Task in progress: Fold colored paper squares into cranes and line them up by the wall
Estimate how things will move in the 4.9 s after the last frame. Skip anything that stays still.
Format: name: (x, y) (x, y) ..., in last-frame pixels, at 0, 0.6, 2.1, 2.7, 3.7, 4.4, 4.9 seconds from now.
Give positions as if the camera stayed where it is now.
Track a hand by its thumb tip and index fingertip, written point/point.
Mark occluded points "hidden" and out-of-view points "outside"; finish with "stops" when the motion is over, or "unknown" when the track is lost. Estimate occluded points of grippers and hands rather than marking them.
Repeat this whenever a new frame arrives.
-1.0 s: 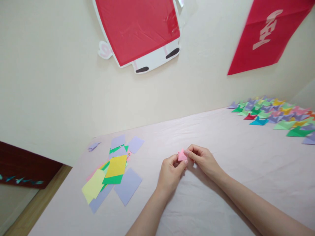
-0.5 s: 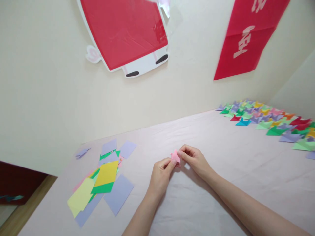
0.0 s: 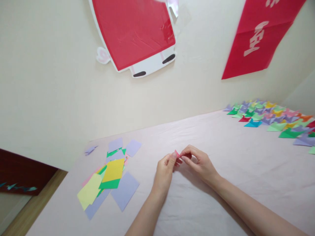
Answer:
pink paper crane: (178, 155) (176, 158) (259, 128) stops
golden yellow paper square: (113, 170) (113, 170) (113, 170) (113, 170) (112, 170) (172, 168) (179, 169)
left hand: (175, 152)/(181, 161) (178, 162)/(176, 152) (180, 163)/(180, 156) (179, 164)/(180, 156) (116, 176)/(115, 168) (162, 158)/(168, 165) (174, 162)/(178, 168)
right hand: (182, 156)/(182, 159) (180, 159)/(179, 162) (263, 129)/(265, 130) unknown

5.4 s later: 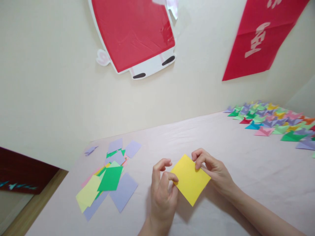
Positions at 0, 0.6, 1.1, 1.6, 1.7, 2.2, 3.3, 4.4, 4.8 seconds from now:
golden yellow paper square: (190, 179) (192, 182) (191, 184) (192, 183) (192, 183) (191, 182) (185, 174) stops
left hand: (169, 181)/(176, 183) (179, 184)/(186, 184) (186, 196)/(187, 187) (192, 205)/(189, 182) (191, 204)/(189, 181) (191, 201)/(189, 183) (179, 192)/(185, 179) (184, 194)/(189, 181) (185, 193)/(188, 183)
right hand: (195, 166)/(199, 172) (207, 173)/(200, 176) (207, 184)/(192, 178) (210, 190)/(196, 184) (208, 190)/(196, 185) (207, 192)/(195, 186) (193, 169)/(192, 173) (192, 168)/(190, 173) (192, 171)/(190, 173)

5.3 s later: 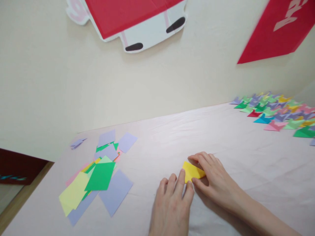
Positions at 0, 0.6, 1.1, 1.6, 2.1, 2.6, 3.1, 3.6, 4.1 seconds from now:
golden yellow paper square: (190, 172) (189, 174) (190, 174) (190, 173) (193, 175) (187, 154) (188, 152) (186, 157) (188, 159)
left hand: (185, 193)/(190, 183) (176, 193)/(179, 187) (175, 194)/(176, 183) (184, 181)/(182, 166) (183, 182)/(186, 181) (186, 183)/(188, 165) (184, 162)/(188, 151) (177, 173)/(183, 161) (182, 168)/(186, 168)
right hand: (199, 177)/(191, 165) (211, 175)/(197, 158) (208, 171)/(199, 156) (210, 174)/(195, 157) (206, 176)/(193, 174) (195, 156)/(187, 147) (198, 155)/(188, 148) (198, 154)/(194, 159) (199, 159)/(197, 162)

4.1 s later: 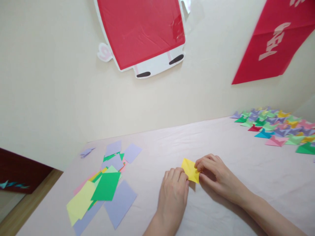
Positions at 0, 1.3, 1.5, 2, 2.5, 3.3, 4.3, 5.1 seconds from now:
left hand: (184, 182)/(189, 181) (188, 187)/(191, 172) (188, 187)/(191, 172) (188, 187)/(190, 172) (188, 186)/(189, 175) (188, 187)/(191, 174) (175, 188)/(177, 183) (177, 191)/(179, 174)
right hand: (201, 172)/(200, 175) (193, 161)/(194, 167) (192, 161)/(194, 166) (192, 161)/(194, 166) (193, 170)/(188, 168) (206, 165)/(197, 158) (196, 167)/(192, 160) (204, 165)/(192, 157)

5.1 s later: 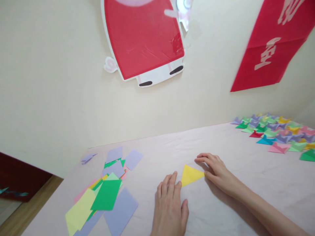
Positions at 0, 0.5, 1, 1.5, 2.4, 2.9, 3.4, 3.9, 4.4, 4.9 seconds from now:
golden yellow paper square: (190, 176) (190, 184) (199, 194) (195, 187) stops
left hand: (179, 199)/(182, 182) (185, 206)/(178, 174) outside/(195, 192) (213, 233)/(198, 191) outside/(200, 191) outside/(200, 192) outside/(201, 191) outside/(200, 192) (221, 235)/(199, 191) (218, 234)/(198, 194)
right hand: (206, 172)/(195, 163) (199, 184)/(190, 180) (212, 191)/(207, 196) (200, 181)/(201, 185) (199, 177)/(198, 180) (199, 176)/(198, 179) (199, 176)/(198, 178) (199, 175)/(198, 178) (202, 177)/(200, 177) (201, 177)/(200, 181)

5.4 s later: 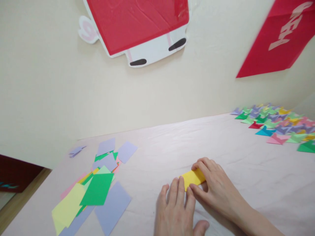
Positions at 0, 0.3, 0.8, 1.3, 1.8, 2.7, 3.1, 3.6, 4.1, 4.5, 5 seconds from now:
golden yellow paper square: (192, 178) (193, 178) (192, 178) (191, 178) (190, 179) (193, 178) (196, 181) (196, 182) (197, 186) (194, 179) (190, 176)
left hand: (208, 223)/(190, 188) (204, 223)/(190, 189) (214, 225)/(197, 186) (196, 214)/(184, 193) (189, 216)/(185, 185) (186, 187)/(187, 170) (187, 187)/(190, 174) (184, 184)/(191, 186) (195, 209)/(200, 186) (190, 205)/(189, 176) (198, 210)/(193, 184)
right hand: (197, 182)/(194, 175) (202, 182)/(194, 172) (208, 179)/(197, 165) (200, 180)/(194, 166) (192, 183)/(189, 166) (213, 171)/(201, 172) (213, 177)/(203, 180) (212, 183)/(193, 180) (216, 191)/(202, 193) (201, 175)/(203, 185) (197, 169)/(197, 170)

